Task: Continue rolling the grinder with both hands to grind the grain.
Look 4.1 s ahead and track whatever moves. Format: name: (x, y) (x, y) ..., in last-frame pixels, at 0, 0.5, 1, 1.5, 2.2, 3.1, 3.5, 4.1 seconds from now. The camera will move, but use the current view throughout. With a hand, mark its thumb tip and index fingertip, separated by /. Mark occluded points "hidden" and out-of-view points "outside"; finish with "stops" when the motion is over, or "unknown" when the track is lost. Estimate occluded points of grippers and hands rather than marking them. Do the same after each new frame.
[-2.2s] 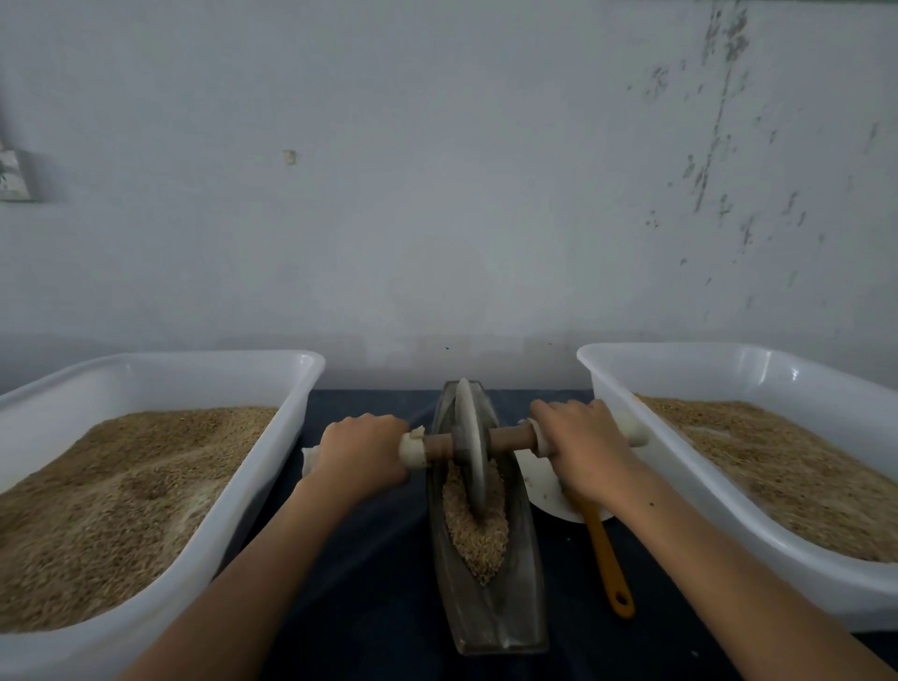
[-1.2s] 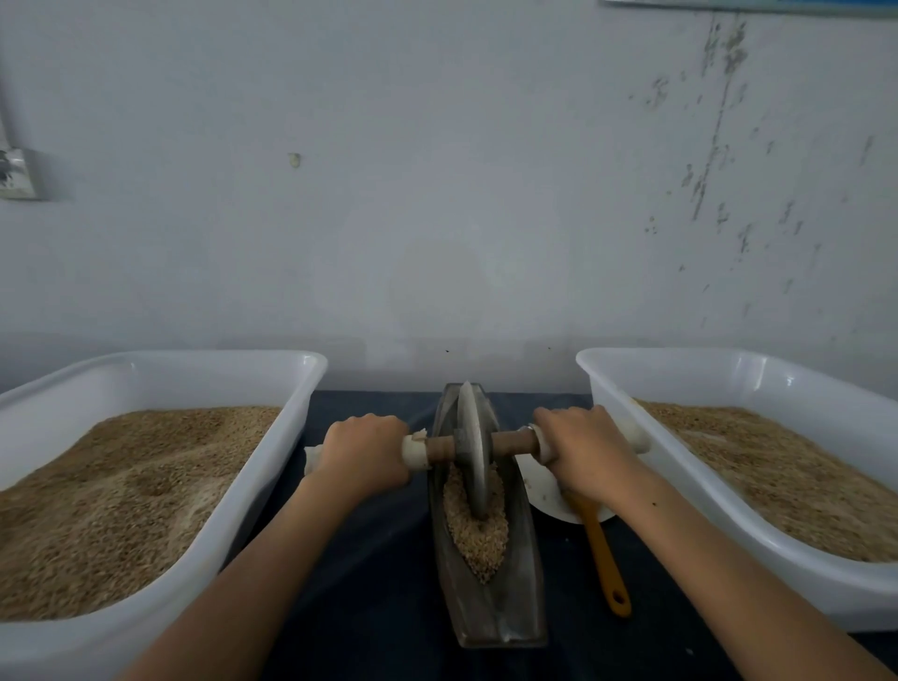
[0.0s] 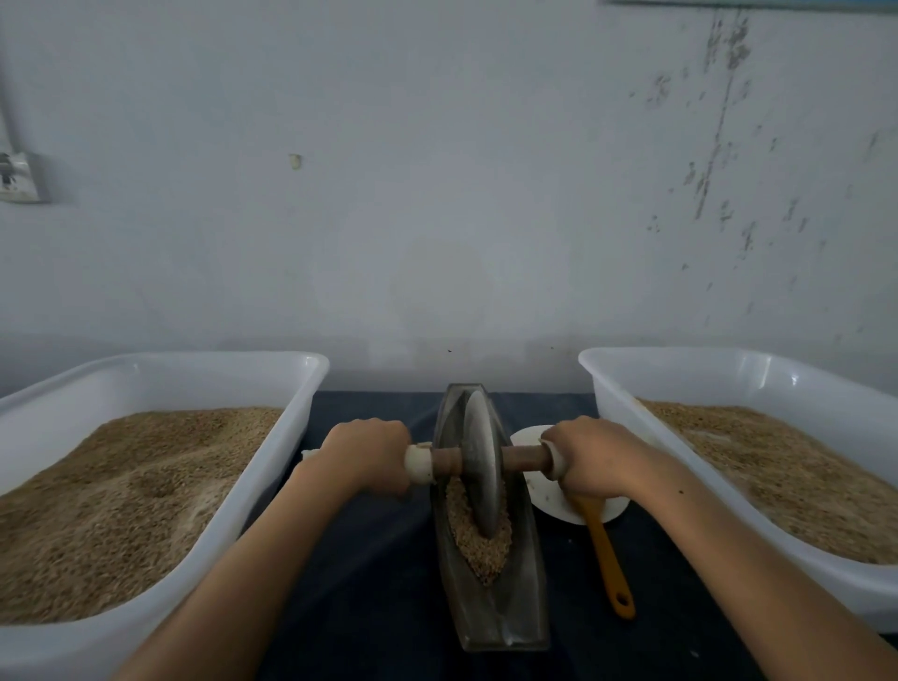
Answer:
left hand: (406, 485)/(403, 456) (411, 467)/(407, 450) (411, 469)/(407, 448) (405, 484)/(402, 455) (406, 473)/(400, 451) (403, 488)/(400, 461) (407, 466)/(405, 449) (405, 485)/(402, 457)
right hand: (557, 471)/(552, 471) (547, 451)/(537, 442) (549, 456)/(541, 450) (549, 460)/(542, 452) (549, 453)/(537, 442) (550, 465)/(543, 458) (548, 451)/(537, 444) (557, 466)/(550, 462)

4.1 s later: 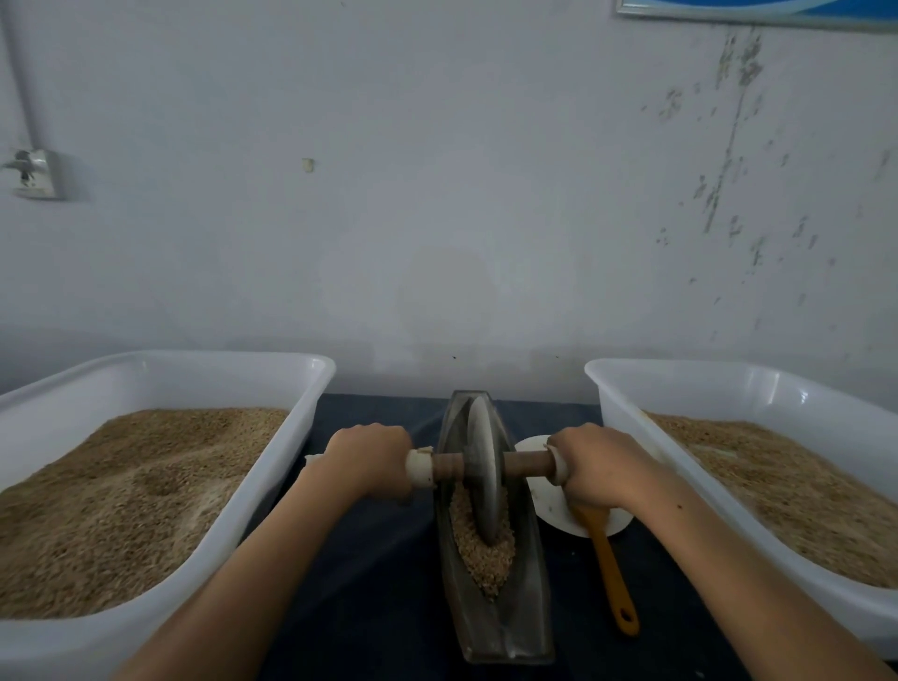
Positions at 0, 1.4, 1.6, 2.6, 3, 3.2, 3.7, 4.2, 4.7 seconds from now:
left hand: (408, 491)/(406, 462) (411, 486)/(407, 460) (411, 490)/(406, 461) (411, 480)/(406, 455) (406, 489)/(401, 463) (406, 496)/(402, 465) (409, 472)/(404, 453) (410, 479)/(405, 458) (406, 484)/(402, 457)
right hand: (562, 476)/(555, 473) (557, 472)/(550, 464) (565, 481)/(559, 479) (557, 460)/(549, 457) (557, 471)/(549, 461) (563, 481)/(555, 475) (551, 453)/(542, 447) (559, 464)/(548, 455) (565, 476)/(558, 471)

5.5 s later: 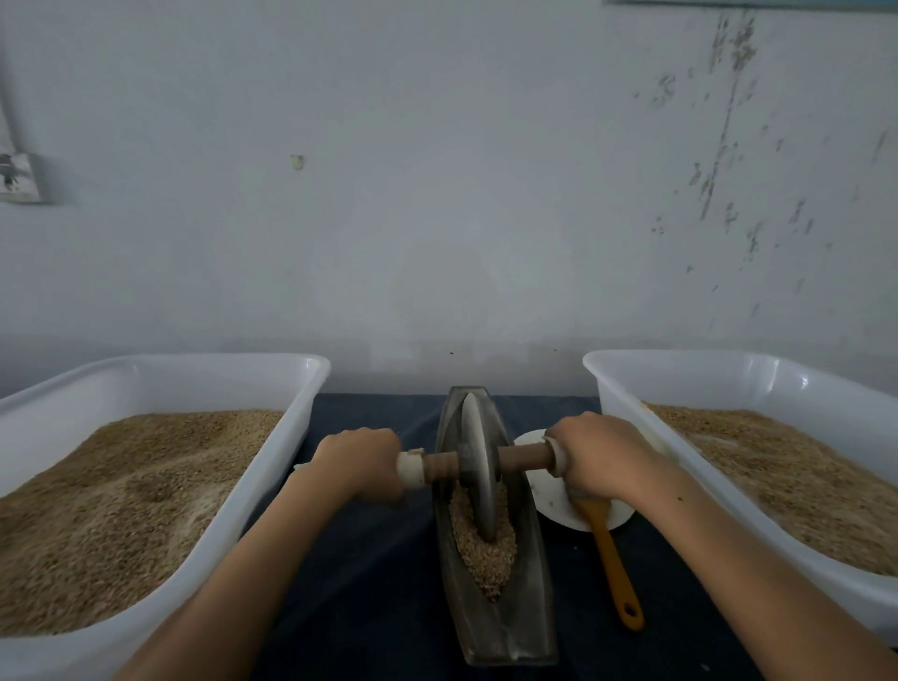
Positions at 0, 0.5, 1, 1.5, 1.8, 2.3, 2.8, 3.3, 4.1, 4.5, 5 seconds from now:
left hand: (401, 495)/(397, 466) (407, 474)/(400, 453) (403, 493)/(397, 462) (404, 479)/(398, 456) (405, 492)/(398, 463) (404, 489)/(397, 462) (409, 469)/(401, 453) (402, 489)/(397, 461) (401, 488)/(398, 461) (406, 471)/(400, 455) (398, 495)/(396, 463)
right hand: (560, 463)/(550, 453) (548, 442)/(543, 440) (563, 466)/(554, 464) (553, 451)/(545, 445) (565, 468)/(555, 464) (558, 458)/(551, 453) (556, 458)/(546, 440) (570, 473)/(560, 469) (562, 466)/(551, 450) (552, 449)/(543, 439) (558, 459)/(544, 443)

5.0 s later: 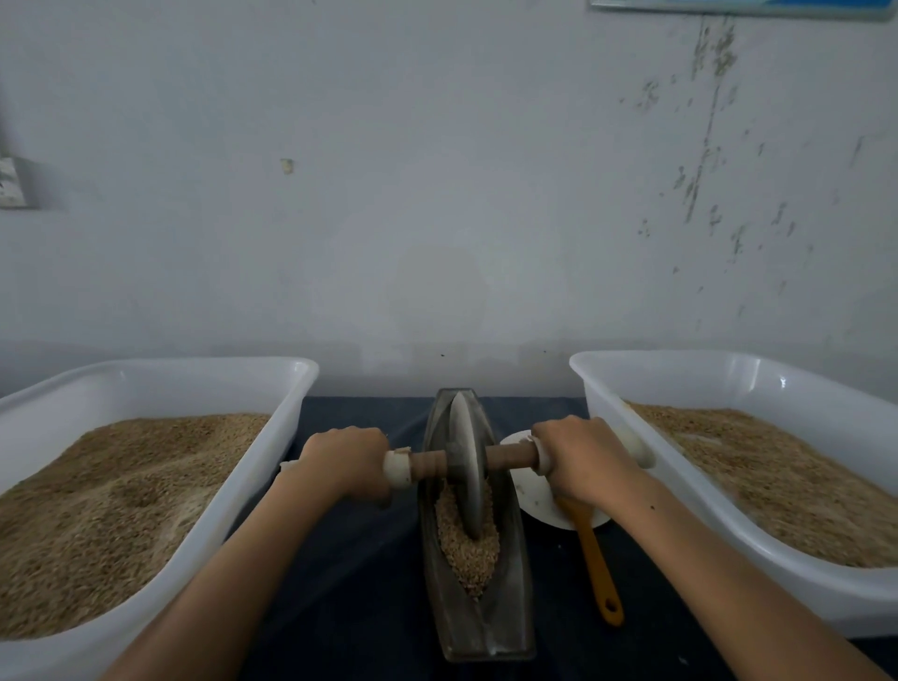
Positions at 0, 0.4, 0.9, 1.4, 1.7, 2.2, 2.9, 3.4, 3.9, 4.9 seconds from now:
left hand: (385, 497)/(383, 465) (395, 473)/(389, 457) (388, 499)/(387, 473) (403, 448)/(398, 437) (399, 475)/(395, 449) (404, 457)/(399, 443) (409, 449)/(405, 435) (403, 482)/(400, 459) stops
right hand: (543, 459)/(530, 443) (531, 444)/(521, 437) (539, 464)/(522, 451) (532, 459)/(520, 447) (543, 487)/(528, 470) (531, 461)/(516, 444) (532, 459)/(513, 443) (520, 480)/(513, 467) (548, 484)/(536, 474) (534, 483)/(527, 473)

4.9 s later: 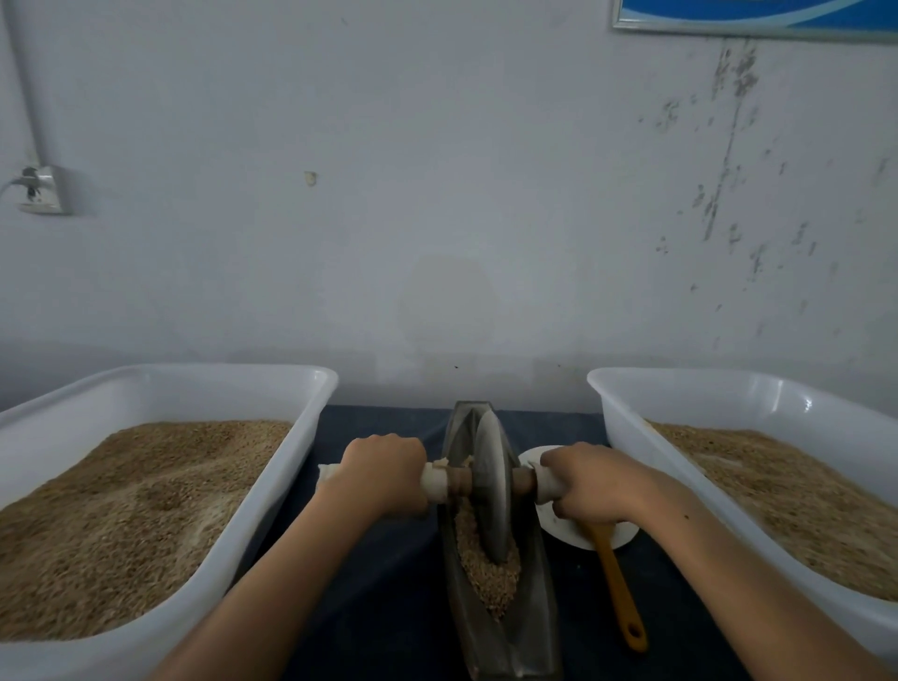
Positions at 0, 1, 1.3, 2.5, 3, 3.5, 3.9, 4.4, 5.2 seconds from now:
left hand: (423, 498)/(418, 472) (427, 480)/(424, 464) (429, 457)/(424, 449) (421, 492)/(418, 473) (418, 518)/(412, 491) (424, 465)/(418, 455) (420, 505)/(417, 475) (421, 486)/(413, 464) (415, 503)/(410, 476)
right hand: (553, 500)/(546, 489) (541, 486)/(538, 471) (535, 481)/(537, 466) (549, 487)/(542, 481) (548, 478)/(538, 470) (537, 470)/(536, 470) (550, 506)/(543, 494) (543, 476)/(539, 473) (543, 482)/(541, 476)

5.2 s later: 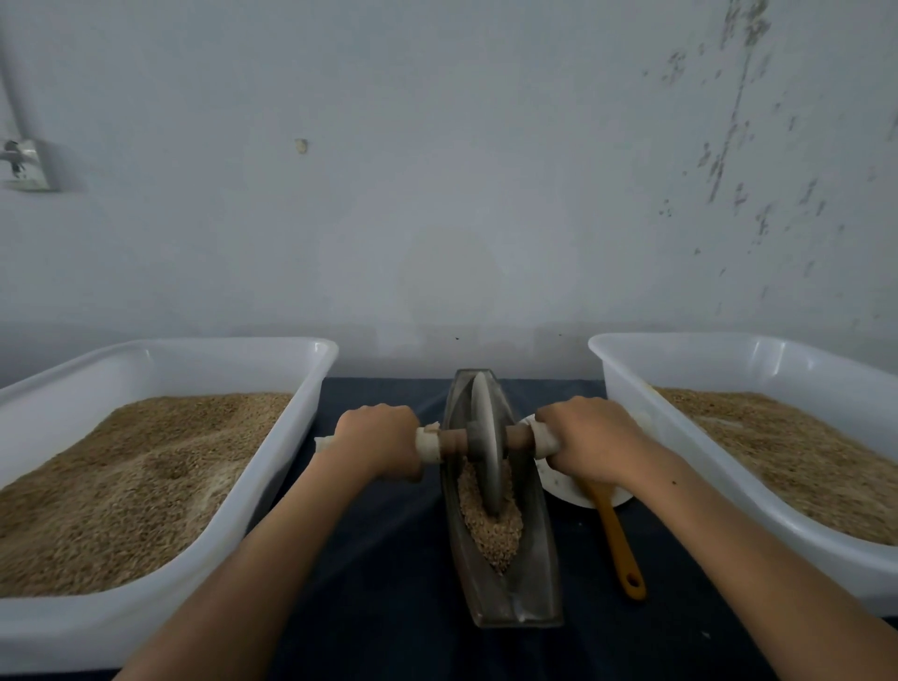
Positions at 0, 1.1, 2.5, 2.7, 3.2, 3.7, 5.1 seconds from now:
left hand: (418, 468)/(412, 442) (419, 472)/(412, 441) (414, 468)/(407, 440) (414, 467)/(407, 439) (411, 469)/(403, 440) (412, 440)/(405, 425) (407, 466)/(401, 436)
right hand: (544, 444)/(543, 438) (552, 468)/(553, 459) (558, 461)/(556, 455) (557, 463)/(553, 455) (557, 454)/(552, 449) (544, 425)/(547, 430) (557, 452)/(553, 445)

